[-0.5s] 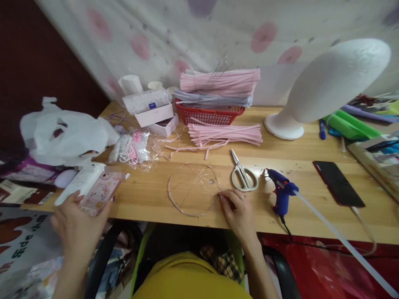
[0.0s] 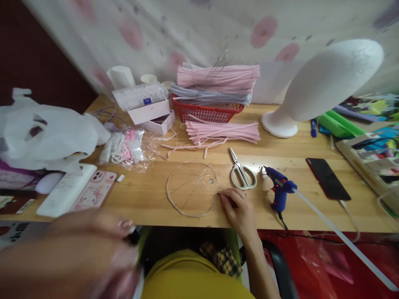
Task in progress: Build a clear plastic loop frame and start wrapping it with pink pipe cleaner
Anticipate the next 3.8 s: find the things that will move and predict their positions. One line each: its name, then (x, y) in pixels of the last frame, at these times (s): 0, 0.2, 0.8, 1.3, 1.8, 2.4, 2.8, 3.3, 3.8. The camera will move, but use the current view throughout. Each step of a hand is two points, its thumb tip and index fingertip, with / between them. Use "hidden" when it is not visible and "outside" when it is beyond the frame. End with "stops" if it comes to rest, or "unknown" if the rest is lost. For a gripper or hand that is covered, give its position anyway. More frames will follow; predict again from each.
right hand: (223, 195)/(220, 197) (223, 194)/(220, 197) (223, 195)/(220, 196) (223, 195)/(219, 195) (224, 195)/(219, 193) (254, 211)/(254, 219) (285, 195)/(314, 197) (274, 226)/(279, 240) (225, 195)/(221, 196)

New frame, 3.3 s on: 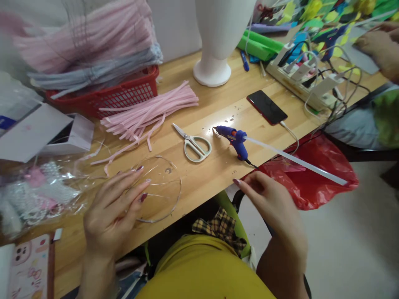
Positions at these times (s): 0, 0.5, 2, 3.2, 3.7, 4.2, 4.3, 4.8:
clear plastic loop frame: (155, 189) (153, 190) (153, 199) (151, 180) (155, 191) (151, 188) (152, 188) (117, 197)
left hand: (142, 196)/(148, 185) (141, 193)/(150, 183) (95, 214)/(99, 202) (50, 211)/(84, 183) (64, 225)/(78, 218) (112, 216)/(121, 206) (129, 217)/(135, 210) (80, 238)/(94, 246)
right hand: (234, 180)/(243, 188) (182, 180)/(179, 183) (174, 189)/(178, 183) (176, 177)/(186, 154) (177, 176)/(183, 156) (147, 201)/(164, 173) (142, 206)/(160, 174) (44, 238)/(78, 167)

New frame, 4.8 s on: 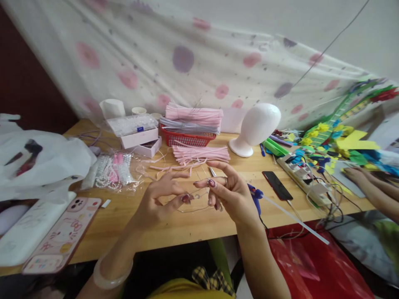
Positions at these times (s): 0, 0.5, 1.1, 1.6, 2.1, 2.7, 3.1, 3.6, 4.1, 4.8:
clear plastic loop frame: (190, 189) (179, 188) (182, 190) (191, 187) (190, 179) (183, 178) (182, 180) stops
blue hot glue gun: (255, 194) (255, 194) (255, 194) (255, 194) (249, 193) (238, 192) stops
left hand: (188, 196)/(190, 203) (179, 196)/(181, 201) (180, 197)/(184, 203) (180, 175)/(182, 177) (196, 157)/(193, 166) (196, 162)/(187, 174) (197, 163)/(188, 175) (198, 164)/(191, 176) (199, 165)/(192, 176) (199, 163)/(196, 173)
right hand: (210, 181)/(207, 166) (207, 179)/(201, 169) (208, 191)/(203, 189) (247, 209)/(254, 220) unknown

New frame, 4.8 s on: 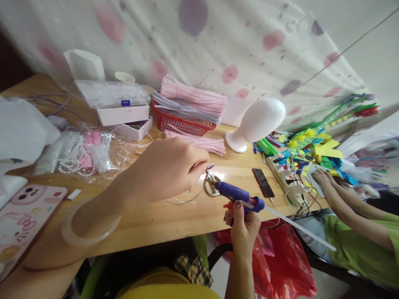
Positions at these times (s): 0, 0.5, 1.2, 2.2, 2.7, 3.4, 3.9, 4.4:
clear plastic loop frame: (182, 181) (181, 182) (181, 183) (181, 181) (181, 181) (180, 179) (182, 180) (194, 179)
blue hot glue gun: (239, 197) (238, 198) (239, 200) (242, 201) (240, 200) (236, 200) (240, 200) (254, 208)
left hand: (204, 161)/(197, 172) (203, 161)/(200, 169) (203, 162)/(197, 173) (204, 162)/(202, 169) (204, 162)/(198, 173) (203, 161)/(201, 168) (203, 164)/(197, 173) (204, 149)/(201, 157)
right hand: (235, 200)/(227, 209) (234, 203)/(225, 215) (235, 202)/(226, 213) (236, 204)/(229, 218) (235, 203)/(228, 216) (231, 203)/(223, 214) (234, 201)/(226, 211) (253, 204)/(232, 199)

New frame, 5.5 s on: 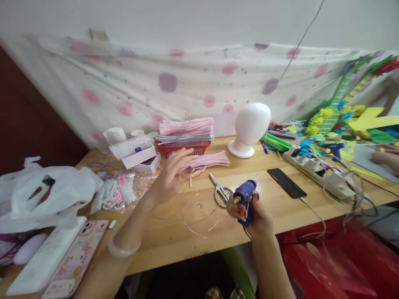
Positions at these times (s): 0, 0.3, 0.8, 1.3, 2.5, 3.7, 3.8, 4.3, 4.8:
clear plastic loop frame: (197, 208) (200, 217) (182, 197) (180, 194) (175, 187) (179, 191) stops
blue hot glue gun: (245, 196) (258, 184) (246, 197) (249, 196) hidden (254, 201) (246, 199) (239, 199) (239, 199)
left hand: (190, 169)/(195, 164) (195, 179)/(190, 189) (190, 203)/(195, 204) (190, 202)/(195, 201) (190, 199)/(192, 195) (192, 201)/(194, 198) (194, 203)/(196, 201) (197, 204)/(198, 201) (197, 203)/(199, 200)
right hand: (251, 193)/(237, 198) (267, 187)/(252, 189) (247, 202)/(237, 232) (247, 200)/(234, 213) unknown

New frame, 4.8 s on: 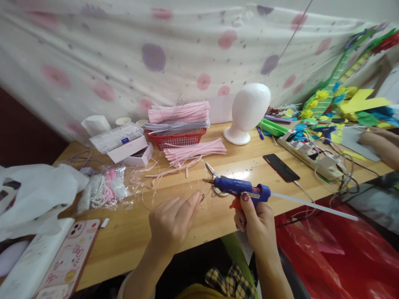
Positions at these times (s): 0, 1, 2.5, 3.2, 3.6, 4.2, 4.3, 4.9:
clear plastic loop frame: (175, 186) (175, 187) (175, 187) (174, 187) (174, 186) (177, 178) stops
blue hot glue gun: (242, 191) (250, 199) (255, 201) (252, 201) (254, 196) (251, 202) (252, 203) (255, 206)
right hand: (242, 194)/(235, 213) (246, 205)/(242, 224) (252, 207)/(242, 219) (245, 207)/(241, 218) (248, 202)/(243, 211) (245, 206)/(241, 209) (246, 208)/(242, 210) (250, 212)/(245, 212)

